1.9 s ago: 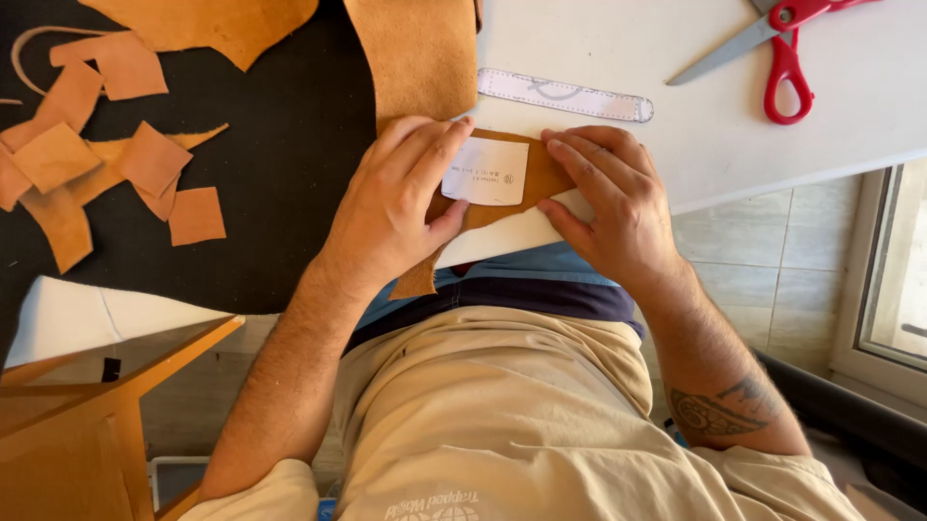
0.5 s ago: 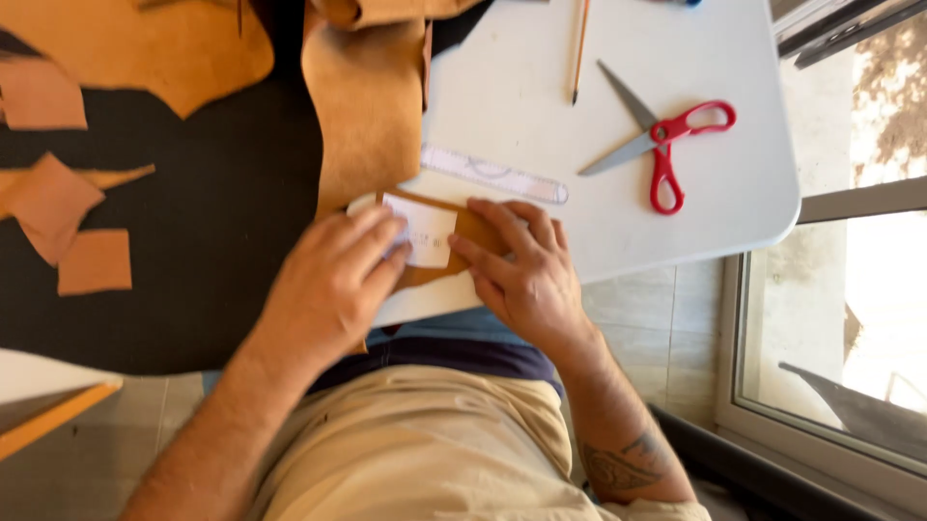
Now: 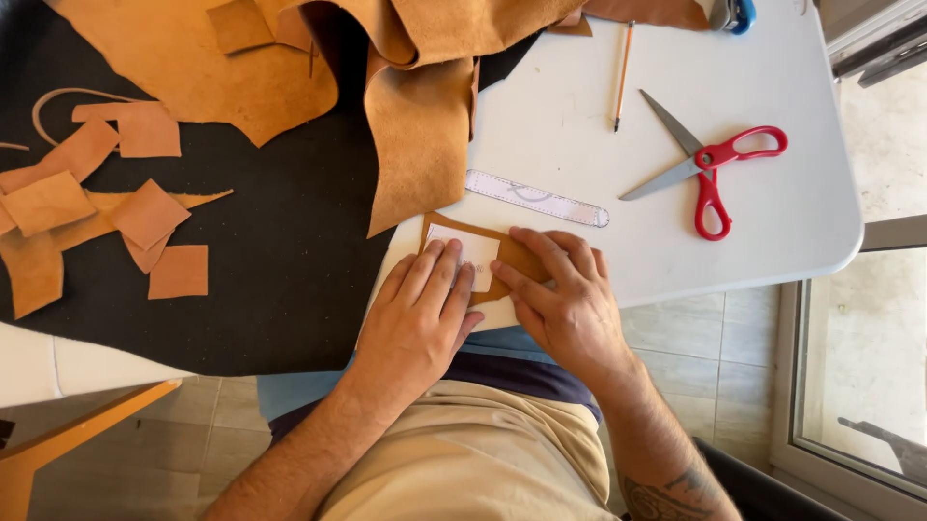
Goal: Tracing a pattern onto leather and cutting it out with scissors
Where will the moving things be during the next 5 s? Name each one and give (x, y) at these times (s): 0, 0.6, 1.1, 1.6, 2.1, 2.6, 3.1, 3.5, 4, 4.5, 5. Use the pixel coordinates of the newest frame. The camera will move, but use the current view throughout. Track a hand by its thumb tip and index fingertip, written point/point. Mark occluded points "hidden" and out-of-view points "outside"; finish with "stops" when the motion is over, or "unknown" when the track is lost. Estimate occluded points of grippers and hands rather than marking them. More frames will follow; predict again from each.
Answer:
tapered tan leather scrap: (501, 258) (497, 279) stops
orange ballpoint pen: (623, 75) (617, 71) (592, 241) (565, 277) (562, 277) (555, 278) (534, 274) (537, 276) (533, 271) (480, 254) (472, 252)
left hand: (484, 307)/(470, 265) (495, 330)/(468, 280) (504, 346)/(484, 267) (527, 359)/(486, 262) (518, 357)/(488, 263) (516, 352)/(489, 266) (514, 359)/(483, 273) (512, 366)/(480, 272) (509, 366)/(479, 272) (497, 366)/(481, 275) (488, 361)/(479, 272)
right hand: (511, 287)/(496, 265) (616, 102)/(630, 71) (549, 251)/(554, 245) (533, 265)/(535, 264) (532, 265)/(532, 267) (529, 264)/(530, 266) (511, 260)/(511, 265) (519, 266)/(518, 269) (517, 260)/(516, 262) (469, 245)/(468, 248) (461, 242)/(461, 242)

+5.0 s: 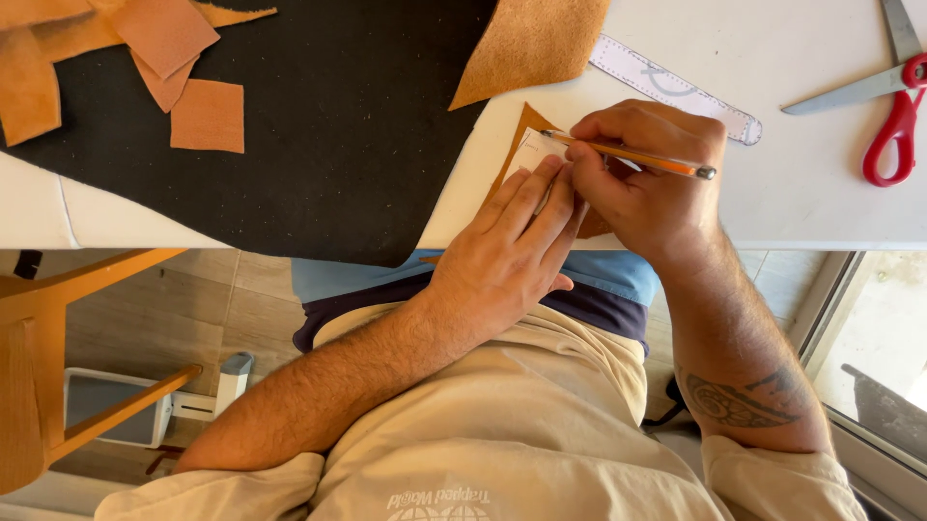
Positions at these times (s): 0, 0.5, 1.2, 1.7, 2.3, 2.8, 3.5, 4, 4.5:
orange ballpoint pen: (629, 153) (638, 149) (623, 134) (619, 130) (610, 124) (588, 147) (683, 139) (664, 225) (633, 213)
left hand: (560, 285)/(584, 181) (559, 281)/(584, 184) (561, 276)/(578, 191) (558, 231)/(578, 188) (580, 231)/(589, 194) (573, 262)/(599, 206) (572, 287)/(584, 190) (542, 188)/(533, 167) (530, 187)/(520, 179)
right hand: (580, 138)/(580, 138) (589, 133)/(585, 130) (575, 122)/(569, 129) (572, 119)/(566, 127) (559, 120)/(557, 129) (532, 153)/(530, 168) (637, 125)/(637, 126) (600, 219)/(601, 217) (573, 208)/(577, 210)

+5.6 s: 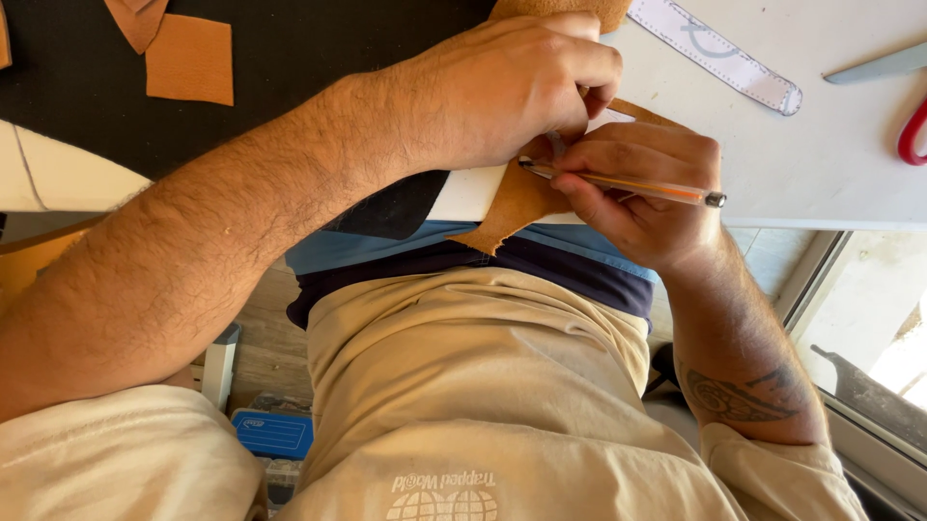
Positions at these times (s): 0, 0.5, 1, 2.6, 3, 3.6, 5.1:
orange ballpoint pen: (623, 181) (647, 185) (689, 198) (682, 91) (689, 90) (697, 90) (683, 77)
left hand: (559, 149)/(547, 129) (559, 156)/(547, 126) (586, 147)/(544, 147) (616, 190)/(603, 172) (608, 185)/(597, 173) (614, 186)/(601, 166) (614, 180)/(601, 168)
right hand: (558, 171)/(565, 169) (586, 169)/(587, 177) (617, 184)/(622, 187) (637, 122)/(640, 121) unknown

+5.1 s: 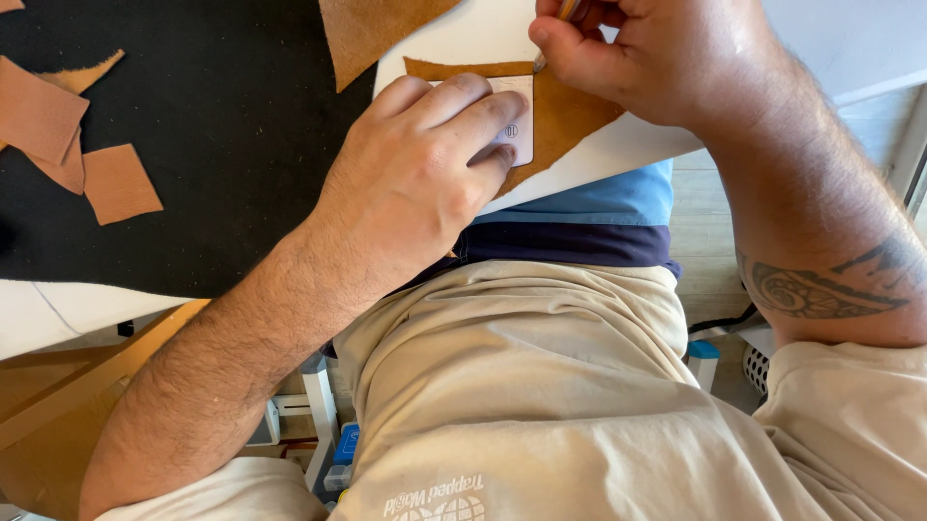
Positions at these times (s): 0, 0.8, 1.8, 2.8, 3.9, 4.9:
tapered tan leather scrap: (542, 123) (542, 123) (524, 96) (550, 74) (31, 59) hidden
small white paper template: (495, 116) (495, 116) (463, 112) (53, 27) stops
orange ballpoint pen: (566, 9) (643, 19) outside stops
red-handled scissors: hidden hidden outside outside outside (367, 375)
left hand: (512, 156)/(499, 147) (503, 170)/(509, 149) (443, 155)/(437, 93) (492, 79)/(543, 9) (166, 27)/outside unknown
right hand: (549, 28)/(552, 27) outside/(646, 36) (567, 119)/(595, 91) outside outside (409, 348)/(340, 268)

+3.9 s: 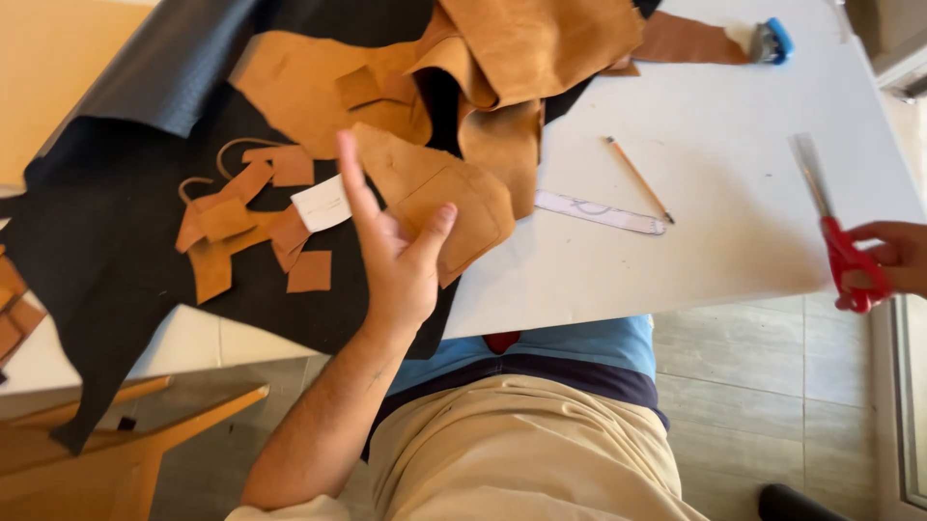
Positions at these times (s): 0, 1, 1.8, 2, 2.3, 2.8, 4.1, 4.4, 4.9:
tapered tan leather scrap: (437, 200) (420, 225) (429, 231) (432, 231) (432, 229) (429, 230) (426, 225) (425, 224) (441, 224)
red-handled scissors: (831, 232) (529, 280) (518, 256) (515, 259) (514, 266) (517, 276) (511, 296) (510, 298) (512, 289)
left hand: (448, 200)/(342, 139) (449, 232)/(379, 216) (485, 244)/(400, 210) (483, 245)/(405, 208) (485, 247)/(396, 205) (488, 249)/(392, 205) (476, 249)/(414, 182) (470, 255)/(410, 190) (485, 244)/(441, 194)
right hand: (849, 279)/(838, 240) (499, 347)/(478, 297) (497, 307)/(509, 303) (496, 309)/(509, 307) (498, 312)/(510, 304) (503, 316)/(503, 301) (509, 333)/(504, 314) (508, 337)/(504, 322) (507, 335)/(505, 314)

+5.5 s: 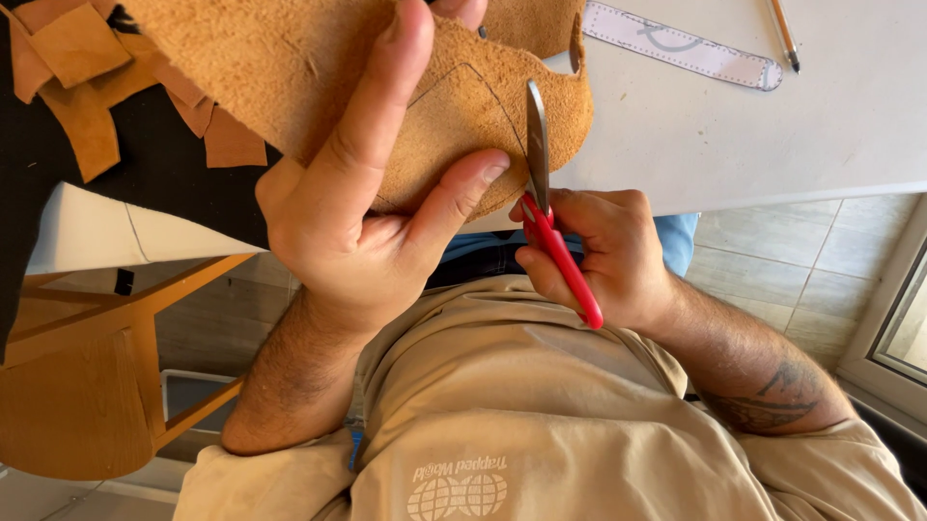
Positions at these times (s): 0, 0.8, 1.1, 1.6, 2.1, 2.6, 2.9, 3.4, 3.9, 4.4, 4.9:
tapered tan leather scrap: (413, 101) (411, 105) (426, 104) (437, 110) (446, 110) (437, 110) (440, 105) (472, 128) (473, 131) (468, 129) (479, 129)
left hand: (502, 136)/(411, 26) (479, 131)/(377, 22) (498, 127)/(415, 24) (498, 129)/(422, 34) (504, 129)/(437, 39) (495, 137)/(331, 14) (482, 125)/(450, 110) (519, 148)/(440, 207) (514, 145)/(441, 206) (514, 147)/(438, 209) (499, 127)/(412, 201)
right hand: (524, 253)/(520, 222) (523, 256)/(520, 227) (524, 260)/(535, 248) (520, 247)/(541, 241) (528, 246)/(545, 242) (529, 244)/(553, 246) (524, 247)/(547, 245) (528, 248)/(562, 245) (530, 239)/(557, 242) (546, 237)/(557, 246) (531, 250)/(560, 254)

